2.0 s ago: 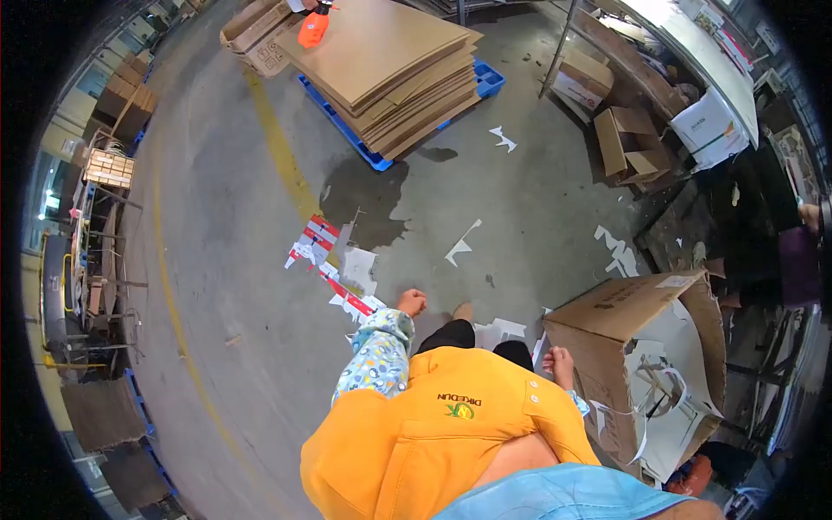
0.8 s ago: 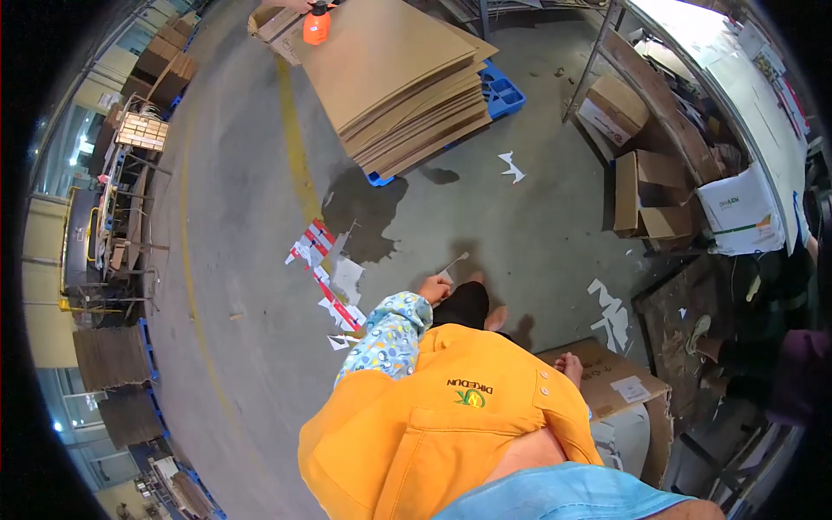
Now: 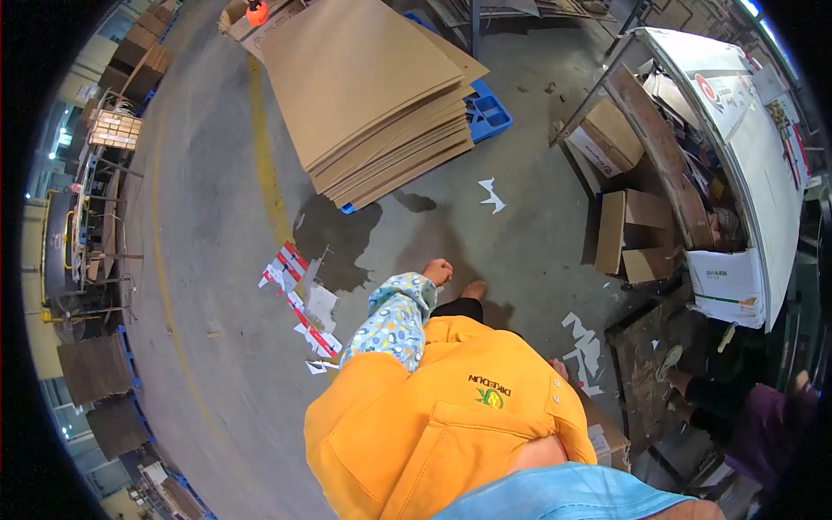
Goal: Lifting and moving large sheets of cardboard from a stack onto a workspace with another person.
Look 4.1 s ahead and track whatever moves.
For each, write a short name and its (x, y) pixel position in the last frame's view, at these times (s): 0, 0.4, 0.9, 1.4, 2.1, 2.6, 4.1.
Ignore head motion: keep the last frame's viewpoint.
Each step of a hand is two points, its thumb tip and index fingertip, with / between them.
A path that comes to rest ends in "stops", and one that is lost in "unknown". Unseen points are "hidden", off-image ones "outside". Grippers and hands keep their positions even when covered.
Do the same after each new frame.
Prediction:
stack of white die-cut cardboard sheets: (767, 175) (767, 175) (767, 175) (767, 175) (767, 175) (767, 175) (763, 214)
left hand: (450, 272)/(451, 270) (457, 272)/(458, 272) (474, 271)/(476, 270) (472, 267)/(474, 266) (492, 255)/(493, 253) (526, 254)/(526, 254) (696, 112)/(694, 107)
right hand: (557, 358)/(550, 363) (554, 360)/(547, 364) (572, 353)/(565, 359) (561, 360)/(553, 362) (545, 375)/(536, 375) (574, 368)/(566, 370) (618, 328)/(616, 327)

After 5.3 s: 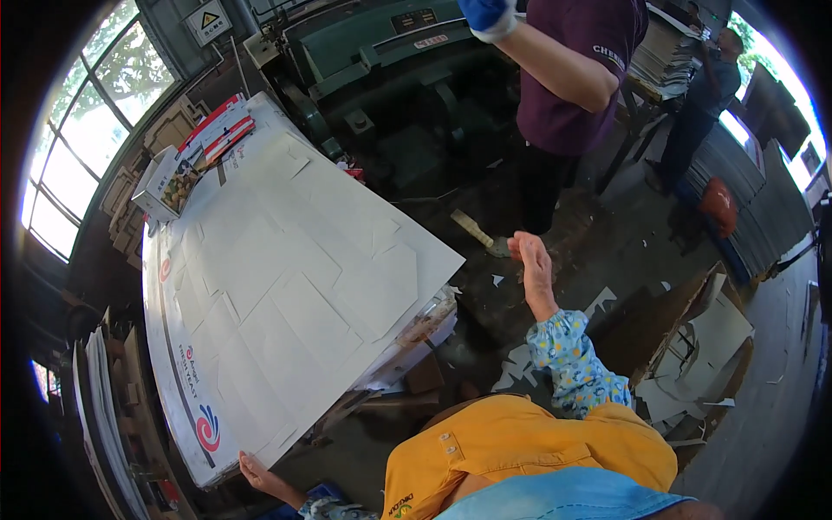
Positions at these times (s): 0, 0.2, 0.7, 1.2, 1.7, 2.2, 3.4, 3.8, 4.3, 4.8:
left hand: (245, 461)/(241, 453) (246, 462)/(241, 454) (244, 459)/(241, 450) (248, 448)/(243, 444) (242, 466)/(238, 457) (243, 469)/(240, 454) (253, 453)/(245, 445) (253, 452)/(245, 445) (249, 457)/(245, 446) (238, 479)/(237, 452)
right hand: (526, 239)/(516, 238) (498, 232)/(490, 222) (454, 253)/(451, 243) (447, 261)/(452, 239) (497, 243)/(490, 237) (495, 237)/(481, 233) (453, 250)/(454, 237) (452, 250)/(454, 236) (487, 256)/(479, 254) (499, 251)/(482, 249)

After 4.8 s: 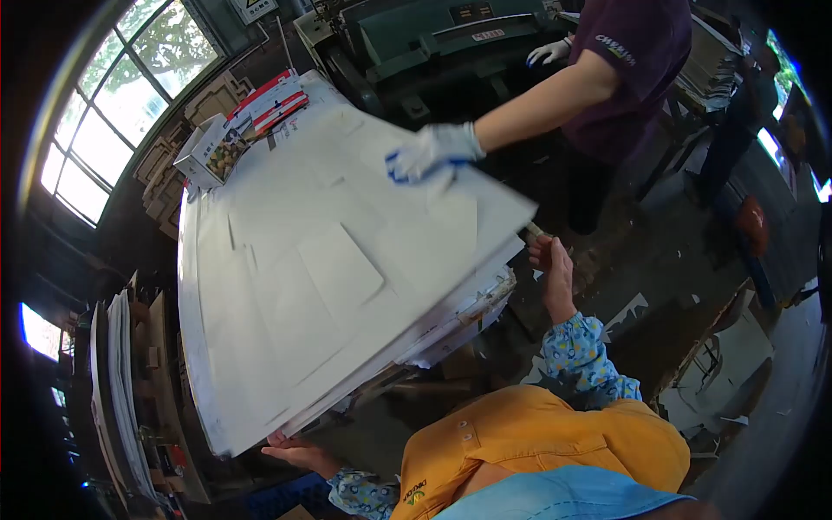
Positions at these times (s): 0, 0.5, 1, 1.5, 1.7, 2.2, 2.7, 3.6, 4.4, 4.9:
stack of white die-cut cardboard sheets: (345, 266) (338, 263) (335, 259) (327, 262) (324, 263) (312, 273) (325, 292) (235, 331) (235, 350) (240, 318)
left hand: (262, 451)/(264, 423) (271, 428)/(266, 419) (278, 428)/(267, 419) (279, 426)/(271, 416) (281, 425)/(272, 416) (288, 427)/(279, 418) (272, 445)/(276, 417) (290, 423)/(278, 414) stops
right hand: (557, 240)/(539, 237) (521, 227)/(513, 218) (506, 237)/(509, 222) (507, 236)/(509, 224) (508, 236)/(510, 223) (523, 235)/(524, 224) (553, 228)/(538, 223) (524, 223)/(524, 211) (524, 224)/(523, 212) (533, 228)/(532, 218)

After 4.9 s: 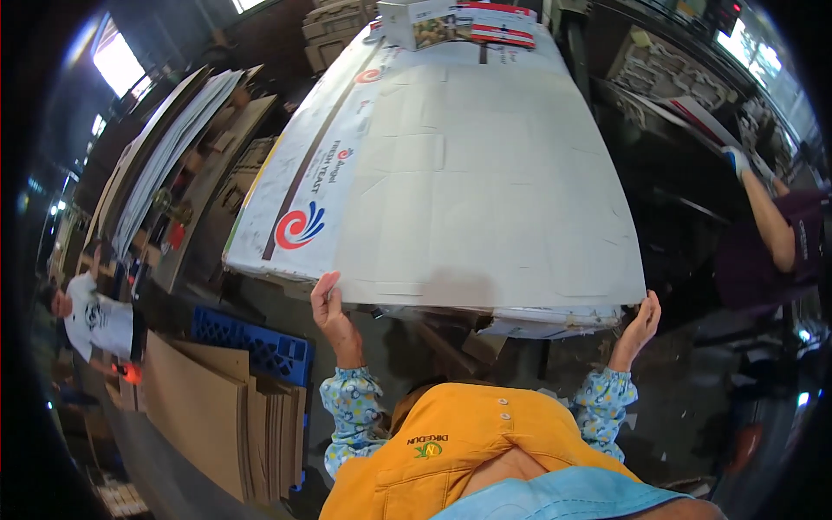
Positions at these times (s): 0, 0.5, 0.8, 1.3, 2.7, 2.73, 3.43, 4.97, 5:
stack of white die-cut cardboard sheets: (481, 175) (505, 229) (505, 229) (490, 189) (508, 190) (508, 188) (486, 195) (502, 196) (502, 195)
left hand: (334, 289)/(329, 276) (301, 295)/(319, 271) (295, 300)/(316, 272) (333, 288)/(328, 271) (331, 290)/(328, 276) (330, 290)/(328, 277) (301, 298)/(321, 274) (327, 292)/(323, 274) (327, 292)/(323, 274)
right hand: (651, 300)/(652, 292) (670, 318)/(662, 302) (672, 316)/(662, 298) (647, 294)/(649, 286) (642, 301)/(646, 291) (645, 302)/(647, 291) (672, 318)/(662, 299) (636, 294)/(641, 286) (637, 294)/(642, 286)

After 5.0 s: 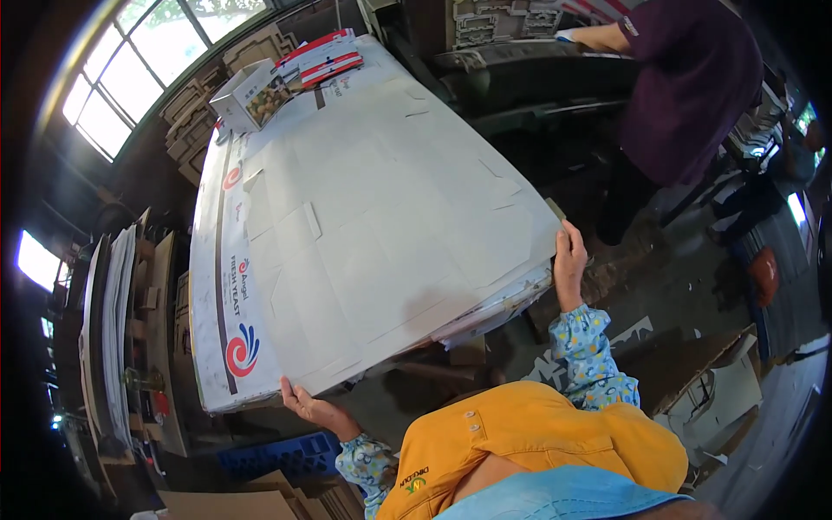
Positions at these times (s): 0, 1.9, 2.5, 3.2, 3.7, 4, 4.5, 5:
stack of white die-cut cardboard sheets: (385, 225) (357, 232) (362, 231) (373, 229) (371, 226) (377, 245) (362, 230) (364, 233)
left hand: (294, 393)/(282, 379) (309, 381)/(292, 370) (301, 389)/(288, 378) (289, 383)/(282, 372) (288, 383)/(278, 368) (269, 392)/(281, 369) (281, 382)/(280, 369) (285, 380)/(282, 378)
right hand: (563, 233)/(564, 221) (544, 173)/(540, 167) (568, 223)/(567, 214) (562, 223)/(559, 216) (564, 222)/(559, 215) (602, 217)/(579, 210) (577, 215)/(563, 210) (566, 221)/(563, 212)

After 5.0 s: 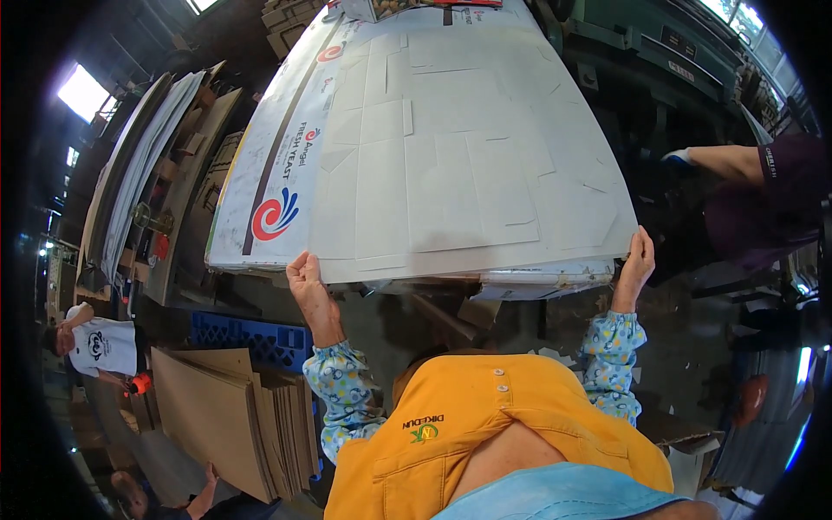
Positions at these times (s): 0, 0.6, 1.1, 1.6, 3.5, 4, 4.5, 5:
stack of white die-cut cardboard sheets: (458, 149) (469, 170) (475, 158) (470, 145) (486, 152) (485, 156) (494, 184) (489, 150)
left hand: (309, 257)/(307, 254) (308, 256)/(309, 259) (312, 260)/(308, 254) (313, 261)/(314, 250) (306, 263)/(302, 248) (305, 263)/(307, 252) (284, 269)/(307, 249) (287, 265)/(299, 254)
right hand: (641, 235)/(640, 227) (643, 232)/(643, 223) (639, 238)/(640, 229) (640, 237)/(639, 228) (631, 239)/(634, 230) (638, 240)/(639, 234) (655, 249)/(640, 236) (655, 240)/(642, 228)

